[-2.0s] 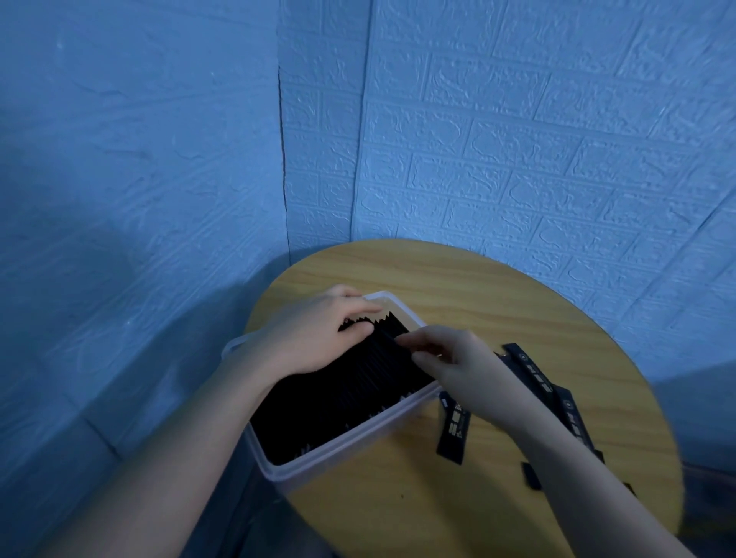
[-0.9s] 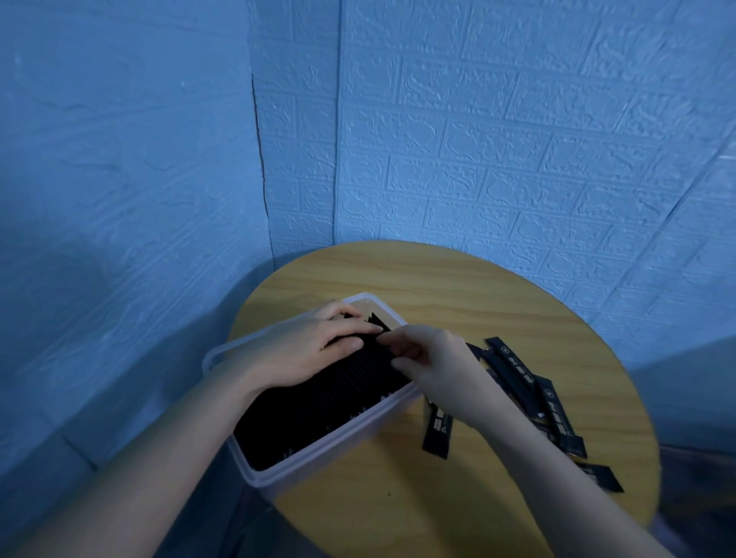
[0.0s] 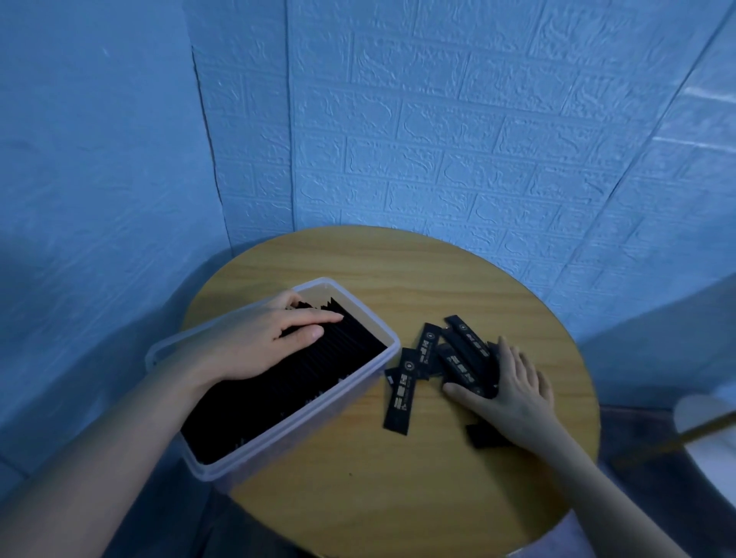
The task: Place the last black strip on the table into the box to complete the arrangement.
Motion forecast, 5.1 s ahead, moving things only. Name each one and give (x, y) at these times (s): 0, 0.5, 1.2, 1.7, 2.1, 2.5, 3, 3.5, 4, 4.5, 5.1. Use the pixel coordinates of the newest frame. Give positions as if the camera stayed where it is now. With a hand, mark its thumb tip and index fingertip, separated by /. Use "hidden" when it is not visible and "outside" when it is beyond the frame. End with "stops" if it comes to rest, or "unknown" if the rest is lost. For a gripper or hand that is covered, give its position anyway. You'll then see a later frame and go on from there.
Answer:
bunch of black strip packets: (475, 358) (472, 352) (496, 311) (495, 326) (455, 296) (377, 288) (356, 297) (370, 291) (364, 299) (365, 297) (364, 290)
left hand: (326, 329)/(350, 322) (326, 327)/(349, 321) (323, 326)/(348, 320) (321, 328)/(349, 317) (321, 326)/(344, 315) (321, 326)/(332, 285) (323, 325)/(332, 296) (321, 326)/(329, 300) (323, 326)/(325, 286) (320, 326)/(336, 301) (321, 326)/(334, 299)
right hand: (447, 381)/(503, 334) (446, 347)/(463, 319) (491, 310)/(487, 287) (476, 337)/(467, 328) (442, 302)/(444, 314) (362, 301)/(365, 299) (348, 307)/(345, 300) (366, 308)/(366, 304) (355, 319)/(351, 311) (358, 310)/(354, 318) (355, 294)/(358, 299)

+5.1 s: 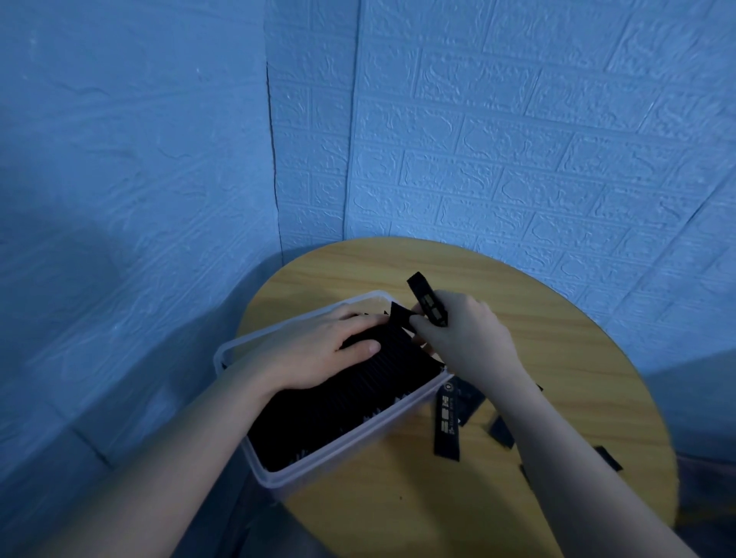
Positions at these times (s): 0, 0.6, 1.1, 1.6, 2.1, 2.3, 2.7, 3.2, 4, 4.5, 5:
bunch of black strip packets: (425, 309) (430, 318) (425, 318) (460, 328) (450, 341) (451, 324) (424, 317) (422, 343) (417, 342) hidden hidden
left hand: (379, 342)/(389, 315) (378, 343)/(382, 305) (385, 335)/(398, 302) (388, 334)/(399, 313) (387, 336)/(404, 324) (386, 337)/(403, 323) (386, 337)/(405, 321) (387, 335)/(401, 302) (389, 335)/(393, 307) (385, 337)/(400, 317) (388, 339)/(408, 323)
right hand: (414, 312)/(415, 317) (413, 323)/(401, 310) (401, 319)/(398, 325) (433, 330)/(426, 333) (413, 338)/(410, 343) (450, 296)/(428, 335) (430, 317)/(414, 302) (404, 320)/(404, 311) (424, 332)/(399, 319) (419, 342)/(396, 331) (532, 415)/(527, 359)

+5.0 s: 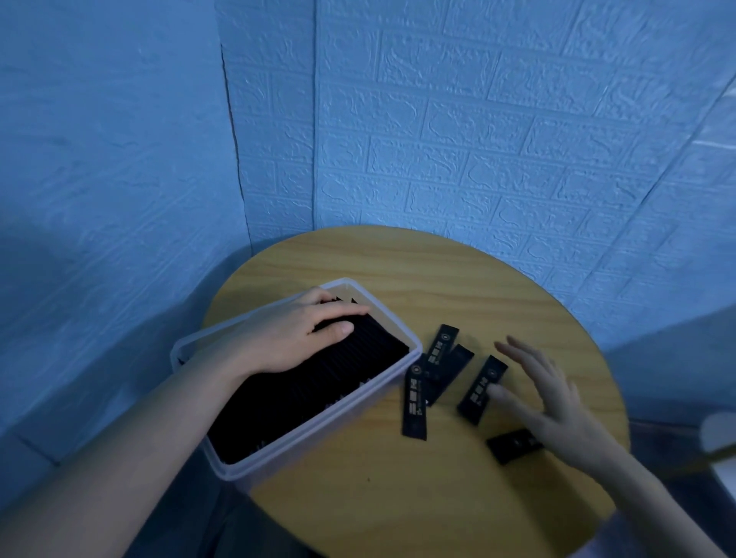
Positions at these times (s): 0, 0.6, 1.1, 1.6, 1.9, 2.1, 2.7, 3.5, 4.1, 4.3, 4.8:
bunch of black strip packets: (446, 381) (443, 388) (465, 382) (463, 378) (474, 368) (482, 337) (497, 357) (455, 315) (400, 296) (402, 299) (400, 305)
right hand: (493, 390)/(490, 338) (426, 420)/(403, 363) (475, 378)/(459, 345) (475, 386)/(460, 356) (475, 378)/(476, 366) (483, 353)/(487, 354) (473, 334)/(486, 305) (437, 309)/(431, 318) (375, 301)/(385, 306) (382, 301)/(388, 309) (387, 314)/(384, 314)

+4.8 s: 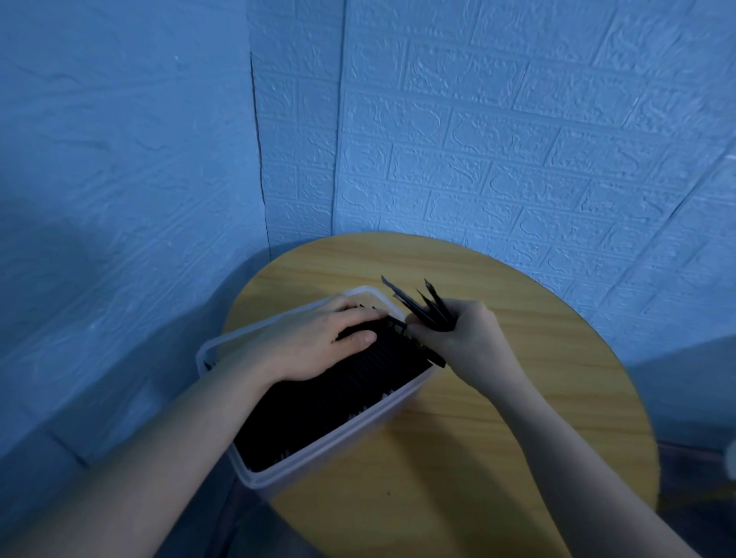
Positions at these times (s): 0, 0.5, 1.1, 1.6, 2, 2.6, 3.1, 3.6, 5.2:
bunch of black strip packets: (424, 316) (432, 305) (442, 304) (432, 303) (423, 295) (431, 309) (409, 290) (400, 311) (432, 310)
left hand: (374, 333)/(387, 311) (376, 332)/(390, 305) (374, 332)/(391, 313) (375, 332)/(391, 313) (376, 331)/(391, 314) (375, 332)/(390, 314) (374, 332)/(389, 313) (375, 332)/(390, 314) (357, 362)/(368, 316)
right hand: (410, 324)/(408, 324) (411, 320)/(406, 317) (426, 298)/(422, 311) (424, 315)/(418, 286) (420, 297)/(416, 264) (425, 310)/(430, 299) (401, 287)/(412, 284) (404, 311)/(413, 313) (456, 318)/(442, 336)

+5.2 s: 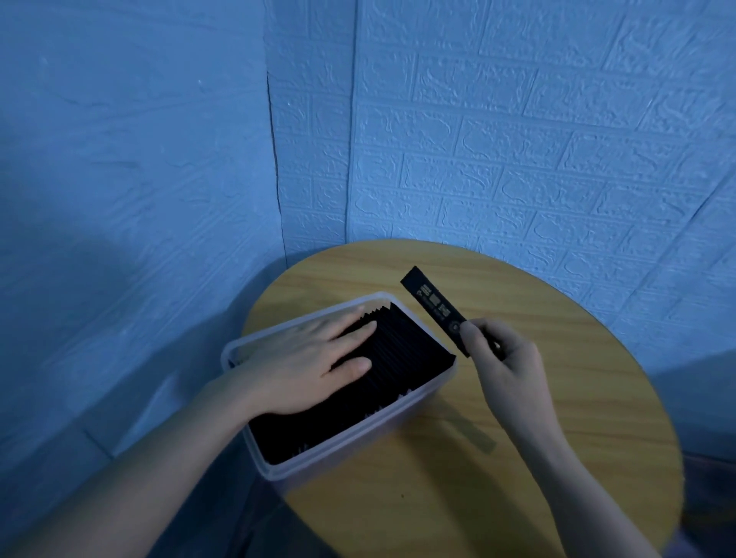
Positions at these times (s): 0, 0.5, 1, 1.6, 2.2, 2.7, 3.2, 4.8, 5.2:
clear plastic box of black strips: (333, 387) (336, 386) (333, 387) (332, 388) (338, 389) (339, 389) (340, 389) (450, 370) (450, 370)
bunch of black strip packets: (443, 314) (437, 328) (432, 341) (457, 344) (451, 339) (451, 354) (463, 372) (631, 394) (508, 333)
left hand: (370, 365)/(380, 321) (352, 386)/(368, 333) (363, 380)/(372, 328) (391, 334)/(373, 299) (397, 333)/(395, 298) (396, 332)/(397, 304) (398, 330)/(397, 295) (440, 414)/(436, 361) (491, 375)/(492, 307)

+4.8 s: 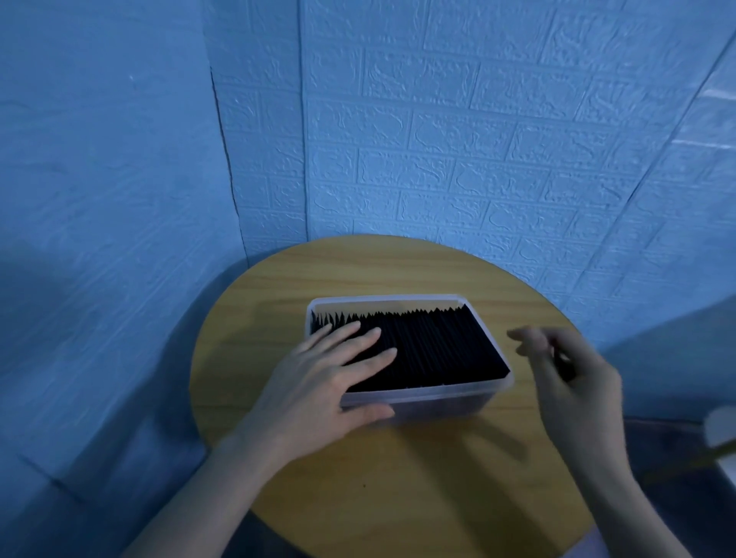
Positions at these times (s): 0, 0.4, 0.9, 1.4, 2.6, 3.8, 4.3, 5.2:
bunch of black strip packets: (562, 365) (452, 316) (463, 279) (456, 350) (431, 343) hidden hidden hidden
single black strip packet: hidden (413, 351) (361, 307) (344, 328) (339, 344) (339, 343) (341, 343) hidden
left hand: (396, 400)/(393, 350) (438, 358)/(436, 293) (357, 323)/(358, 284) (343, 330)/(347, 304) (342, 348)/(346, 316) (348, 349)/(347, 309) (342, 352)/(346, 321) (359, 365)/(349, 336)
right hand: (544, 297)/(516, 325) (502, 238)/(456, 254) (458, 271)/(443, 264) (448, 329)/(434, 319) (433, 327)/(422, 322) (427, 379)/(422, 343) (401, 401)/(396, 348) (384, 389)/(370, 360)

